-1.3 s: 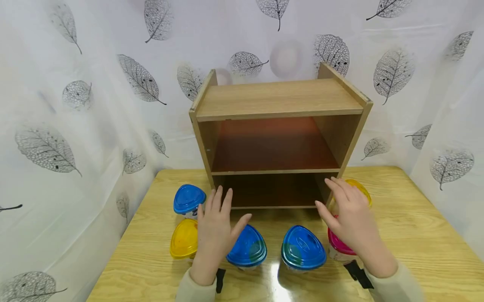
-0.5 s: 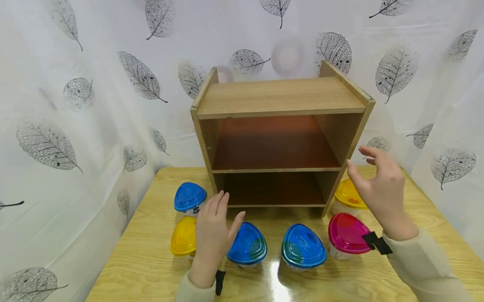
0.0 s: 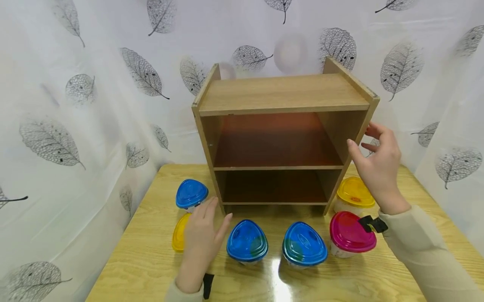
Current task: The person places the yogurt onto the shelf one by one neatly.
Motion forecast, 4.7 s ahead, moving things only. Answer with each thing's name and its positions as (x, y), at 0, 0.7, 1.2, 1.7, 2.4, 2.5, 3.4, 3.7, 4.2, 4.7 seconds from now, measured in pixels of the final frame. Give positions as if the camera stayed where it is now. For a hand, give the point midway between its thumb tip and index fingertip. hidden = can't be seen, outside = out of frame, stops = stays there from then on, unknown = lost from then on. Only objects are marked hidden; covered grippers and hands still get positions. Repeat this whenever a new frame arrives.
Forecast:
left hand: (224, 207) (190, 202) (177, 183) (182, 187) (194, 187) (194, 187) (189, 189) stops

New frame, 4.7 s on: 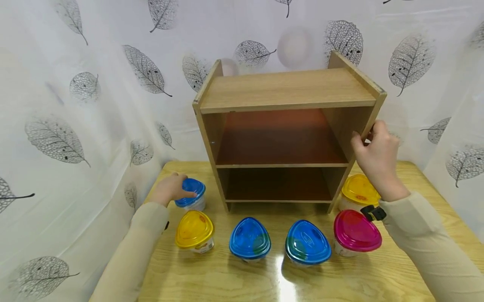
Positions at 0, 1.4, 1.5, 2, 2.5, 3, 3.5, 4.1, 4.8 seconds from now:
left hand: (191, 186) (190, 186) (189, 186) (185, 184) (185, 187) (183, 188) (182, 184) (183, 187) (176, 193)

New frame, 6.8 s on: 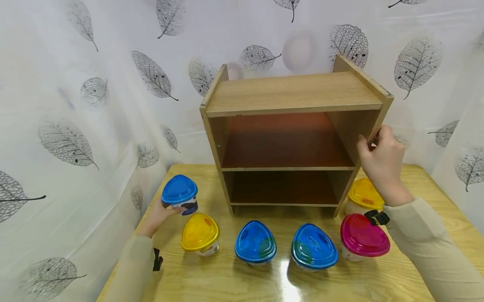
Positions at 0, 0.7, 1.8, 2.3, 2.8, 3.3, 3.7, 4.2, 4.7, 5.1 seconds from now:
blue-lidded yogurt cup: (181, 194) (174, 173) (158, 104) (212, 78) (281, 65) (326, 56) (341, 56) (356, 58) stops
left hand: (179, 198) (172, 178) (161, 110) (212, 85) (278, 74) (315, 63) (332, 63) (347, 64) stops

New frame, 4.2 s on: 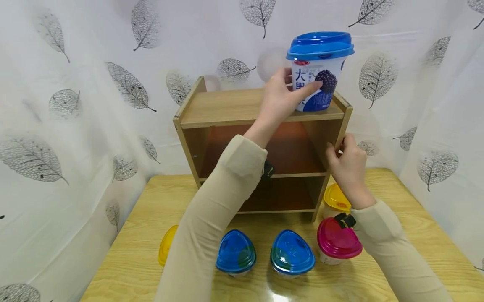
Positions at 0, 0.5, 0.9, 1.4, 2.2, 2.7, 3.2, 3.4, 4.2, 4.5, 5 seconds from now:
yellow-lidded yogurt cup: (168, 244) (168, 244) (168, 244) (168, 244) (168, 244) (168, 244) (168, 244) (179, 242) (181, 236) (178, 238) (171, 242)
left hand: (309, 76) (309, 77) (310, 77) (295, 80) (217, 159) (193, 211) (181, 228) (180, 230) (182, 234) (181, 234) (176, 228)

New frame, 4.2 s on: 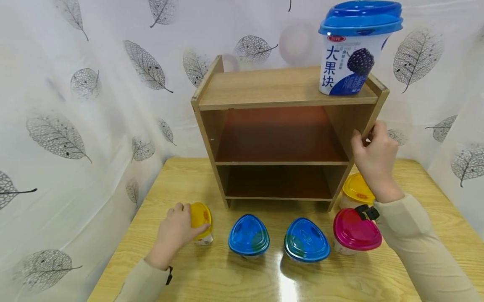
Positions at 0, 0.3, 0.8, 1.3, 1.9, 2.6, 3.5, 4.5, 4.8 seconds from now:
yellow-lidded yogurt cup: (200, 224) (196, 227) (188, 230) (193, 227) (193, 231) (194, 226) (194, 229) (195, 227) (194, 223)
left hand: (197, 218) (197, 217) (192, 211) (195, 213) (195, 217) (194, 207) (200, 219) (198, 216) (198, 214)

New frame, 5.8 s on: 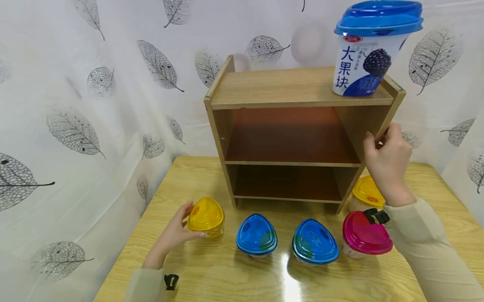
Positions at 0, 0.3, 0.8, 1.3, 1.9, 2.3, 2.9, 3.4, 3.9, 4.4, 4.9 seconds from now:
yellow-lidded yogurt cup: (206, 217) (206, 218) (206, 218) (206, 217) (197, 205) (193, 187) (200, 112) (234, 54) (251, 58) stops
left hand: (198, 218) (198, 221) (207, 226) (207, 222) (199, 213) (198, 198) (206, 123) (233, 65) (242, 60) (236, 69) (245, 181)

